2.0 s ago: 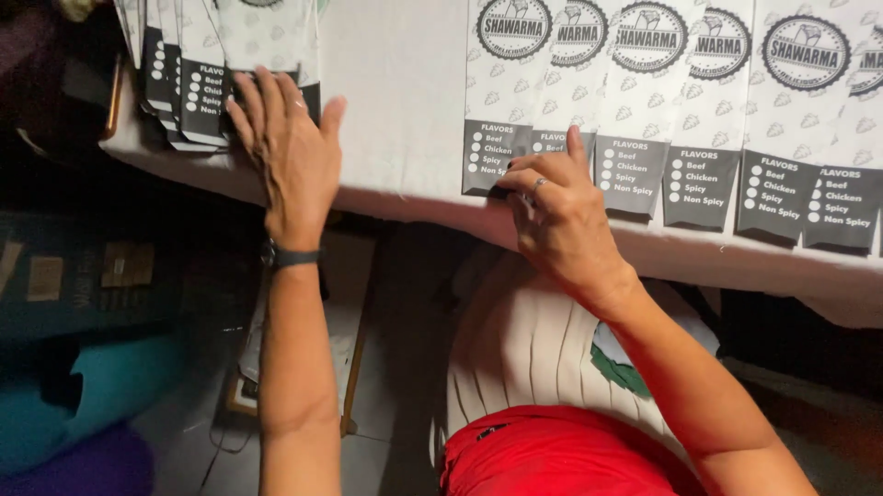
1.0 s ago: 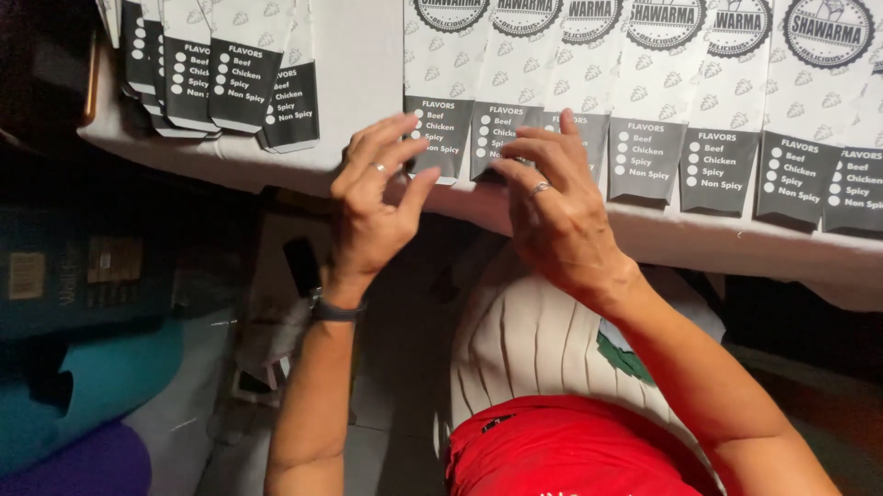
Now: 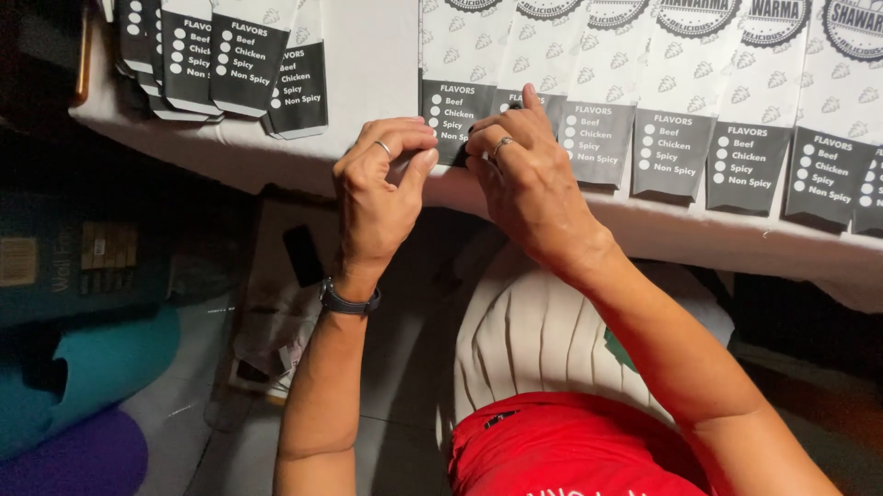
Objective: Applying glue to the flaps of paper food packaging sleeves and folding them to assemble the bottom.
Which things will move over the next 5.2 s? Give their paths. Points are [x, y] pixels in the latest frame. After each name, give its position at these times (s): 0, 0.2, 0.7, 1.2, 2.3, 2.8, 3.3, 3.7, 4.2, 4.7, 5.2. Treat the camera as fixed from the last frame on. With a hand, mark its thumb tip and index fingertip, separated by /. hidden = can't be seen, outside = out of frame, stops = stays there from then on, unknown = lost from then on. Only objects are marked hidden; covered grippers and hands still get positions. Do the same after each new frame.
black and white shawarma paper sleeve: [461, 58] [457, 53] [466, 40] stops
black and white shawarma paper sleeve: hidden hidden hidden hidden hidden hidden hidden hidden outside [322, 10] [328, 25]
left hand: [428, 149]/[433, 147] [402, 136]/[423, 113] [419, 66]/[411, 79] [428, 73]/[410, 52] [385, 150]/[381, 139] [376, 157]/[373, 139] [369, 137]/[366, 147] [347, 81]/[315, 46] [162, 1]/outside [332, 72]/[339, 64] [320, 74]/[320, 52]
right hand: [474, 147]/[477, 156] [478, 155]/[465, 150] [483, 151]/[456, 150] [487, 155]/[454, 145] [493, 157]/[460, 145] [403, 157]/[414, 150] [409, 143]/[410, 156] [419, 145]/[410, 148] [414, 142]/[411, 150] [418, 146]/[406, 149] [414, 143]/[383, 136]

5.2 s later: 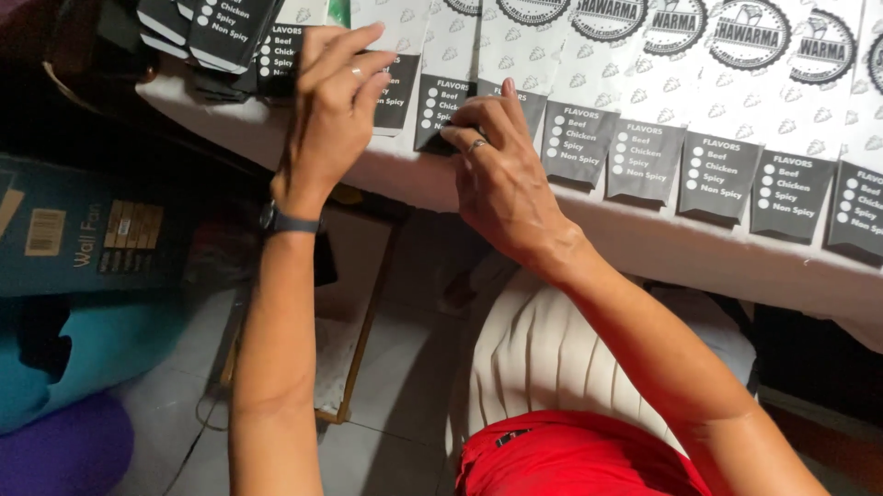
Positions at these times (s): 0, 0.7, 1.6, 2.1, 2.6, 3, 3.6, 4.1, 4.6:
black and white shawarma paper sleeve: [393, 30] [388, 47] [385, 37] [388, 38] [387, 0] outside stops
left hand: [386, 73]/[390, 52] [375, 138]/[370, 120] [362, 128]/[357, 129] [342, 126]/[360, 114] [347, 117]/[361, 105] [486, 9]/[495, 19] outside outside outside
right hand: [472, 145]/[444, 135] [508, 151]/[508, 146] [388, 130]/[393, 143] [404, 135]/[401, 133] [380, 131]/[379, 130] [563, 153]/[563, 113] outside outside outside

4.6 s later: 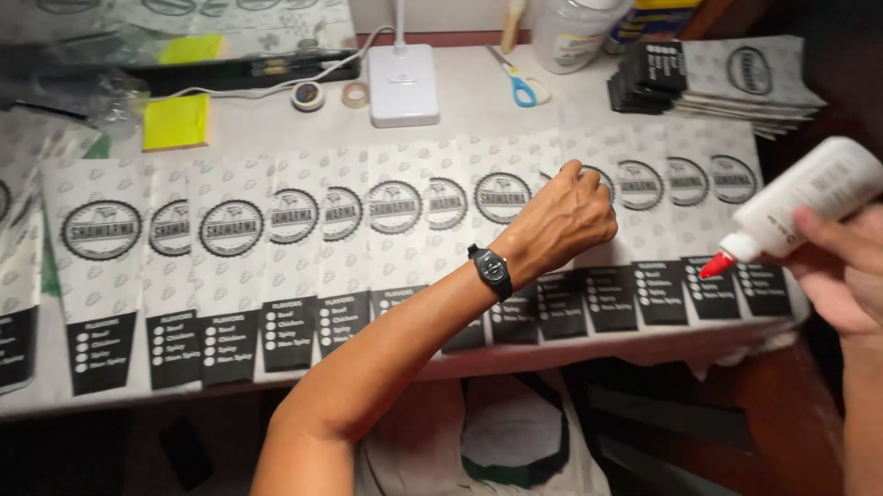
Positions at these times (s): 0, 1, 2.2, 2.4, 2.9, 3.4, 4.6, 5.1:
white glue bottle with red nozzle: [807, 197] outside outside outside outside outside outside outside
left hand: [583, 194]/[574, 237] [640, 276]/[715, 295] [749, 299]/[733, 304] [765, 327]/[728, 305] [784, 330]/[737, 308] [776, 320]/[735, 308] [735, 277]/[737, 288] [700, 334]/[692, 315]
right hand: [798, 213]/[811, 186] outside outside outside outside outside outside [835, 346]/[866, 345]

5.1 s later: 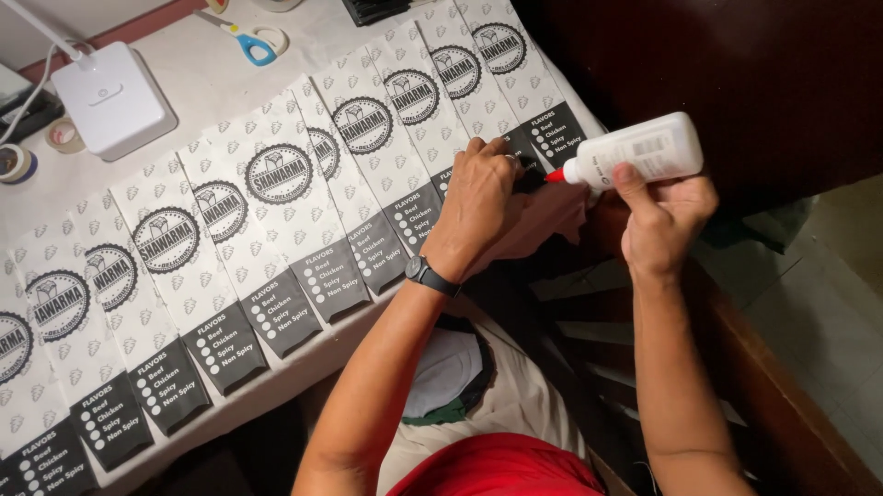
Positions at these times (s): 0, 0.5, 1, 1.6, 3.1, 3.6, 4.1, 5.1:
white glue bottle with red nozzle: [635, 154] [626, 160] [639, 160] [643, 153] [541, 194] [570, 190] [484, 226] [551, 206]
left hand: [527, 204]/[511, 191] [525, 214]/[515, 183] [519, 193]/[518, 181] [498, 181]/[516, 179] [460, 209]/[474, 209] [428, 246]/[424, 242] [438, 267]/[425, 245] [399, 247]/[407, 246]
right hand: [615, 163]/[639, 149] [596, 172]/[633, 152] [615, 167]/[648, 149] [624, 163]/[657, 146] [517, 210]/[546, 191] [554, 202]/[580, 179] [470, 246]/[498, 217] [528, 213]/[558, 184]

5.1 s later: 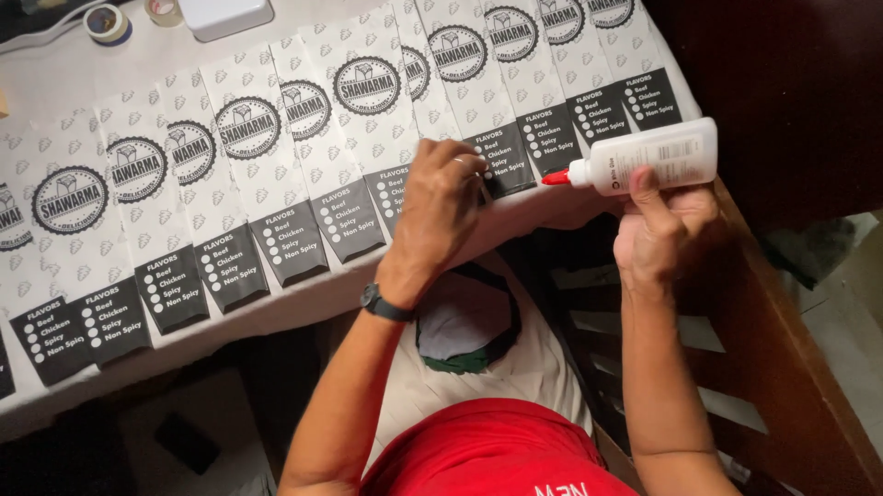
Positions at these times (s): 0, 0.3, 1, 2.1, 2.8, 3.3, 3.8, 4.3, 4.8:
white glue bottle with red nozzle: [647, 158] [565, 169] [570, 173] [546, 175] [508, 191] [465, 205] [525, 186] [419, 214] [459, 197]
left hand: [475, 179]/[483, 180] [458, 220]/[451, 208] [461, 215]/[454, 206] [411, 221]/[406, 219] [414, 238]/[408, 218] [390, 221]/[409, 219] [373, 230]/[390, 212] [356, 279]/[349, 250] [357, 255]/[347, 247]
right hand: [623, 162]/[658, 138] [538, 184]/[578, 154] [538, 187]/[579, 160] [523, 187]/[563, 155] [491, 214]/[524, 185] [452, 228]/[482, 204] [508, 195]/[548, 160] [410, 238]/[434, 212] [441, 221]/[470, 188]

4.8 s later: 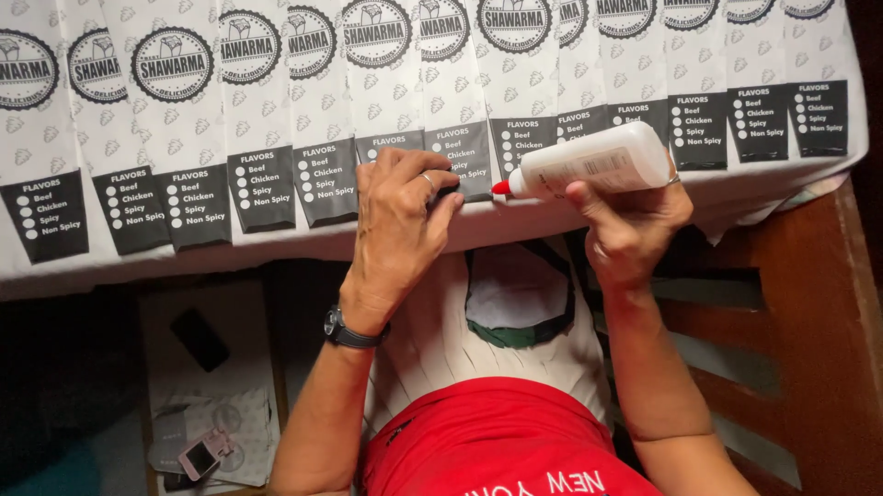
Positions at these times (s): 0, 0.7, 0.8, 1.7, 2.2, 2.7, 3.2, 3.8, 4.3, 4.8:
white glue bottle with red nozzle: [590, 164] [602, 167] [600, 166] [510, 166] [456, 175] [533, 158] [400, 176] [442, 165] [410, 175] [417, 157]
left hand: [463, 199]/[455, 188] [427, 182]/[449, 184] [409, 182]/[422, 178] [398, 220]/[394, 194] [374, 194]/[396, 195] [347, 191]/[371, 181] [326, 237]/[319, 203] [327, 217]/[321, 202] [290, 209]/[318, 205] [261, 214]/[252, 211]
right hand: [562, 185]/[606, 157] [579, 188]/[619, 164] [580, 183]/[622, 159] [488, 186]/[521, 165] [437, 200]/[473, 169] [516, 176]/[549, 155] [387, 201]/[412, 161] [420, 192]/[454, 159] [392, 201]/[425, 173] [401, 188]/[418, 164]

